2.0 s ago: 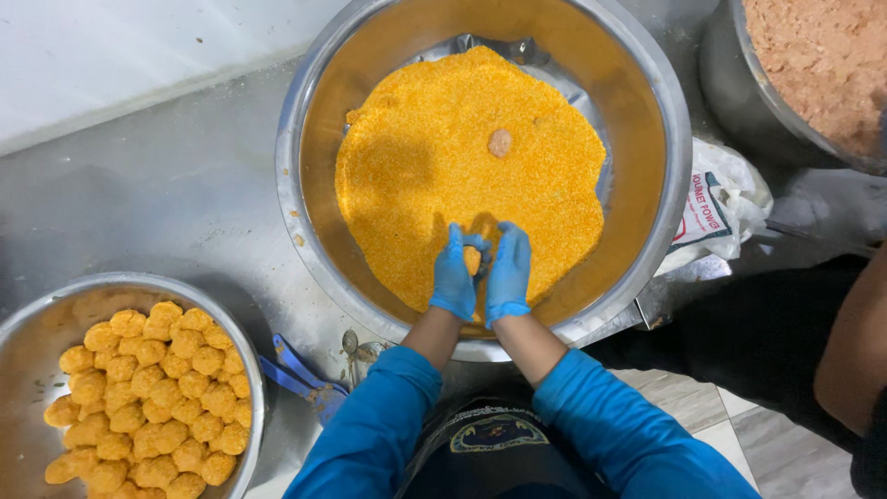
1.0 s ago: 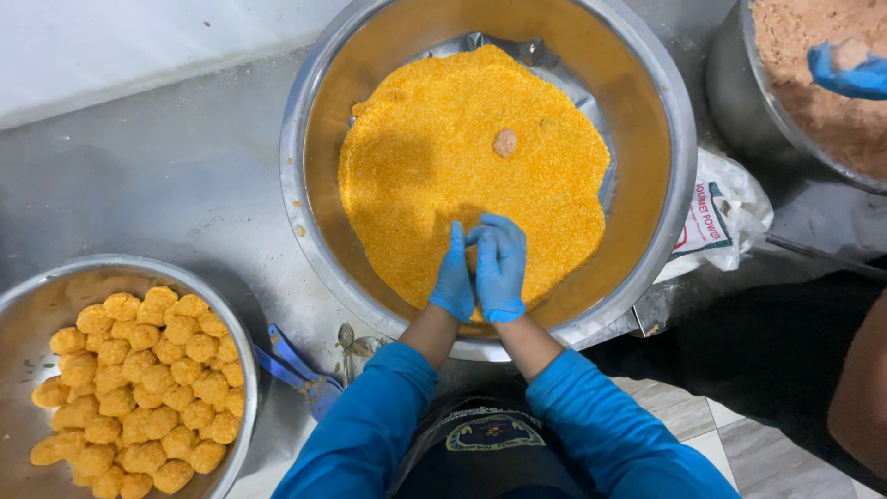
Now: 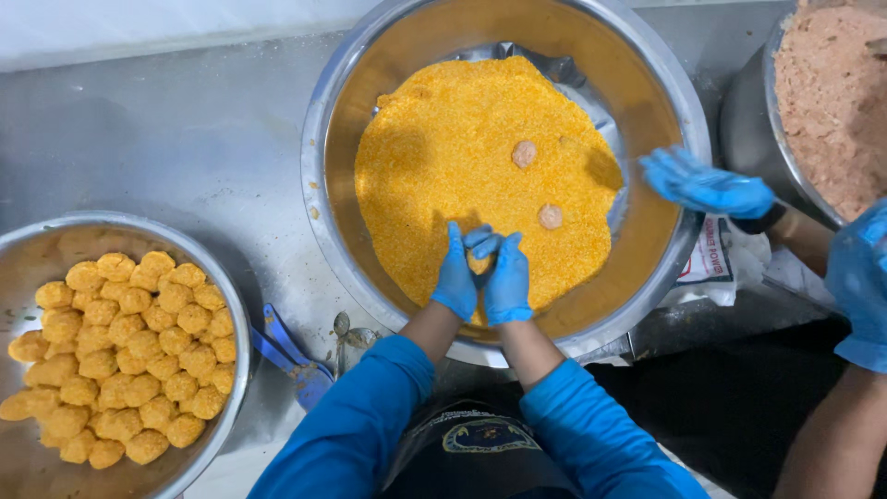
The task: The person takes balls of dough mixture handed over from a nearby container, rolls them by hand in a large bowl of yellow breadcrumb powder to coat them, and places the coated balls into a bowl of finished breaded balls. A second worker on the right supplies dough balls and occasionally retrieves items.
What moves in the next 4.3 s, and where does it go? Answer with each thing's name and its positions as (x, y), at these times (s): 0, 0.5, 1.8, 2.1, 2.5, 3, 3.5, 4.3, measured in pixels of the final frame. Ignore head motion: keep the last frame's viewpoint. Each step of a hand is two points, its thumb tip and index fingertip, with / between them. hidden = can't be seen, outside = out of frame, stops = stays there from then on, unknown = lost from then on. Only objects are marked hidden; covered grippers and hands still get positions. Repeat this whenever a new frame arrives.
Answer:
breaded dough ball: (480, 261) (361, 235) hidden hidden hidden hidden hidden hidden
breaded dough ball: (550, 216) (550, 216) (550, 216) (537, 226) (508, 237) (472, 251) (483, 246) (489, 259)
left hand: (453, 231)/(487, 230) (340, 214)/(358, 199) (490, 248)/(469, 238) (482, 238)/(483, 227) (474, 232)/(447, 214) (465, 223)/(474, 229) (460, 228)/(487, 226) (476, 222)/(496, 232)
right hand: (518, 232)/(483, 257) (544, 222)/(522, 235) (476, 257)/(489, 238) (547, 209)/(553, 210) (527, 195)/(550, 192) (513, 216)/(502, 217) (487, 226)/(482, 222) (525, 242)/(497, 236)

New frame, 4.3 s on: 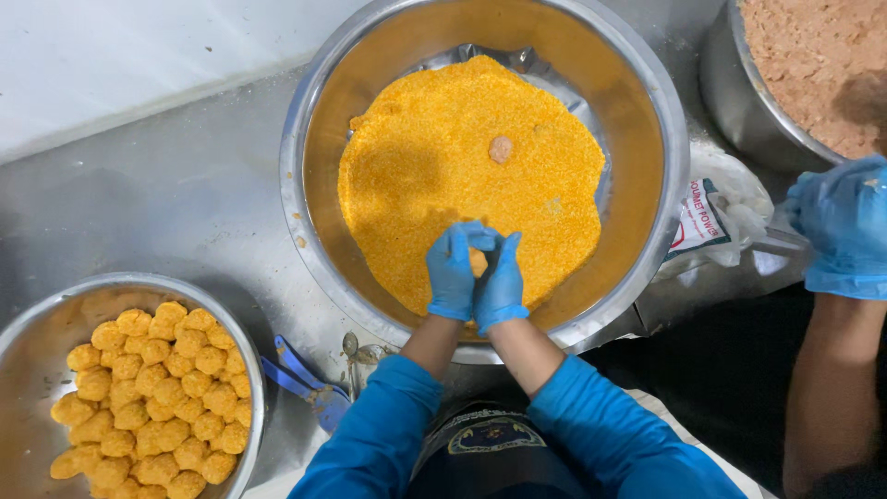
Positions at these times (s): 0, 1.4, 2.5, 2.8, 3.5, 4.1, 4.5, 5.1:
breaded dough ball: (477, 261) (473, 266) (445, 263) (265, 299) hidden hidden hidden hidden
left hand: (459, 226)/(482, 233) (444, 233)/(481, 242) (433, 236)/(448, 232) (247, 280)/(252, 268) (358, 255)/(375, 243) (492, 233)/(481, 220) (481, 277)/(459, 252) (482, 250)/(473, 239)
right hand: (512, 237)/(484, 236) (518, 245)/(497, 234) (545, 219)/(516, 231) (526, 218)/(506, 235) (482, 226)/(486, 220) (509, 201)/(516, 199) (517, 143)/(531, 105) (500, 203)/(497, 189)

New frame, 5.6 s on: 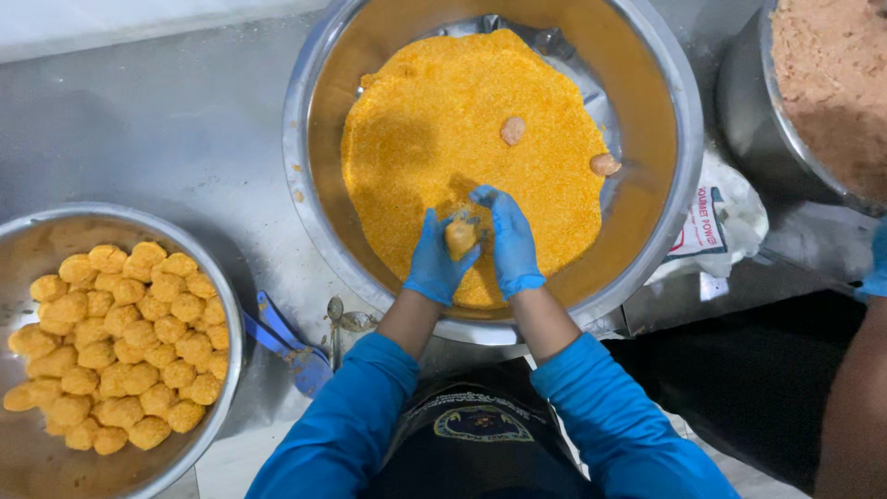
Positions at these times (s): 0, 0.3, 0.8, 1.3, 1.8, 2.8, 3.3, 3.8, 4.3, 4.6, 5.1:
breaded dough ball: (460, 236) (439, 235) (442, 239) (452, 232) (453, 239) (456, 237) (463, 244) (467, 245) (470, 240) (407, 238) (74, 354)
left hand: (431, 215)/(459, 217) (427, 211)/(437, 205) (432, 209)/(446, 201) (429, 213)/(454, 201) (429, 207)/(455, 217) (441, 207)/(465, 216) (438, 206)/(469, 221) (434, 212)/(468, 217) (431, 215)/(474, 215) (380, 209)/(404, 200) (15, 371)/(34, 344)
right hand: (503, 199)/(481, 195) (490, 211)/(482, 207) (518, 189)/(511, 186) (471, 213)/(464, 207) (497, 217)/(466, 214) (501, 216)/(478, 210) (505, 218)/(478, 213) (504, 221)/(469, 222) (520, 226)/(483, 216) (545, 202)/(514, 205) (546, 218)/(527, 231)

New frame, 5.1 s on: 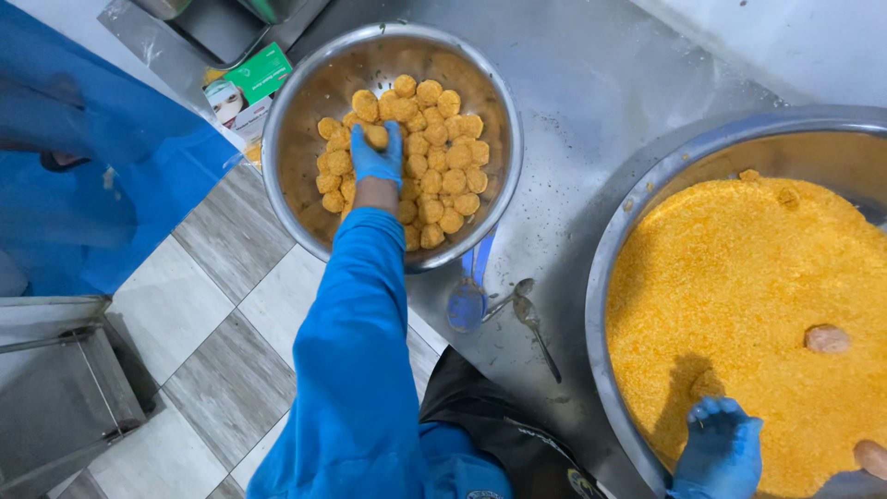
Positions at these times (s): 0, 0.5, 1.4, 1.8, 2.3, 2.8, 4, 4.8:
breaded dough ball: (707, 387) (707, 387) (668, 374) (674, 369) (684, 360) (676, 364) hidden (667, 371)
left hand: (347, 113)/(368, 109) (603, 237)/(619, 241) (676, 340)/(674, 336) (689, 334)/(696, 361) (678, 324)/(698, 358) (668, 320)/(696, 353) (694, 340)/(715, 348) (666, 329)/(674, 332)
right hand: (758, 428)/(724, 415) (715, 405)/(743, 396) (653, 386)/(679, 359) (738, 386)/(736, 371) (717, 371)/(709, 357) (716, 371)/(687, 358) (732, 370)/(731, 361) (707, 375)/(692, 360)

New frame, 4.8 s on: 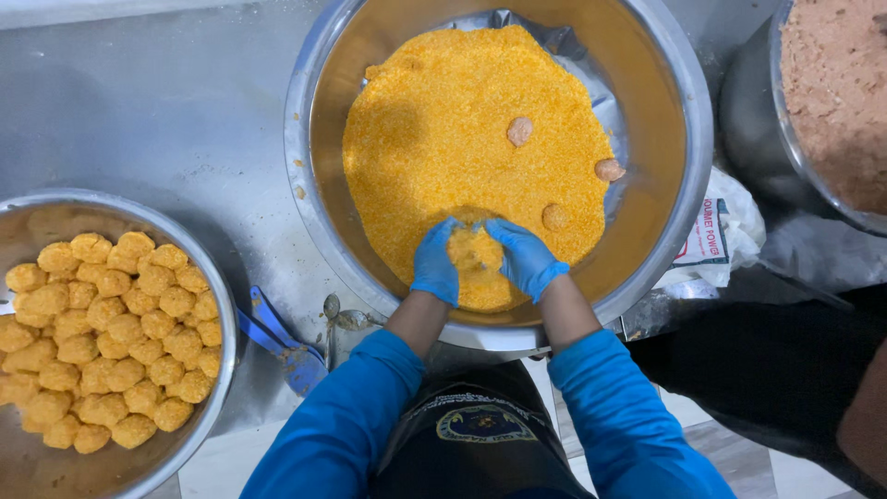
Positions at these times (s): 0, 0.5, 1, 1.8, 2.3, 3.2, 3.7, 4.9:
breaded dough ball: (473, 249) (456, 247) (469, 251) (481, 244) (483, 246) (109, 281) hidden hidden
breaded dough ball: (554, 216) (554, 216) (554, 216) (554, 216) (554, 216) (554, 216) (554, 216) (481, 258)
breaded dough ball: hidden hidden hidden hidden hidden (520, 202) (520, 202) (471, 258)
left hand: (448, 222)/(455, 216) (440, 216)/(471, 215) (450, 217)/(482, 219) (451, 218)/(486, 215) (459, 224)/(475, 209) (89, 289)/(129, 265) (466, 233)/(451, 222) (451, 232)/(475, 231)
right hand: (492, 227)/(480, 224) (469, 230)/(466, 220) (493, 220)/(474, 229) (492, 214)/(487, 211) (508, 217)/(487, 228) (479, 249)/(471, 251) (497, 229)/(525, 241) (483, 247)/(477, 234)

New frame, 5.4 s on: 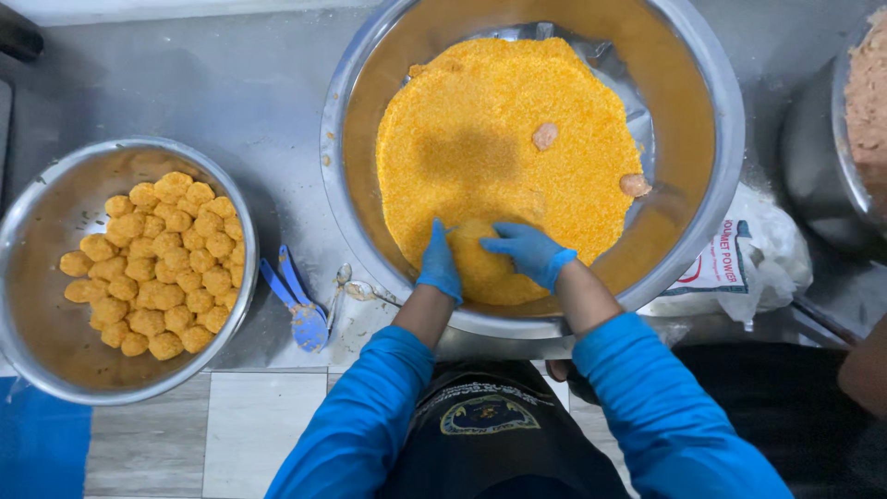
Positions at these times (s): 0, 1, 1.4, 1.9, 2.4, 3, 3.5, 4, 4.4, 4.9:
breaded dough ball: (470, 243) (486, 240) (492, 239) (499, 239) (502, 239) (489, 239) (488, 241) (480, 235) (376, 216) hidden
left hand: (437, 217)/(465, 218) (469, 223)/(476, 206) (474, 216)/(481, 223) (469, 205)/(491, 209) (477, 210)/(496, 211) (453, 217)/(484, 210) (454, 218)/(483, 211) (455, 211)/(484, 207) (361, 197)/(377, 194) (215, 216)/(244, 195)
right hand: (487, 241)/(488, 235) (503, 204)/(485, 218) (498, 213)/(490, 217) (536, 215)/(504, 217) (536, 216)/(500, 215) (515, 195)/(484, 213) (497, 213)/(483, 225) (522, 212)/(487, 213) (537, 234)/(525, 238) (500, 241)/(495, 241)

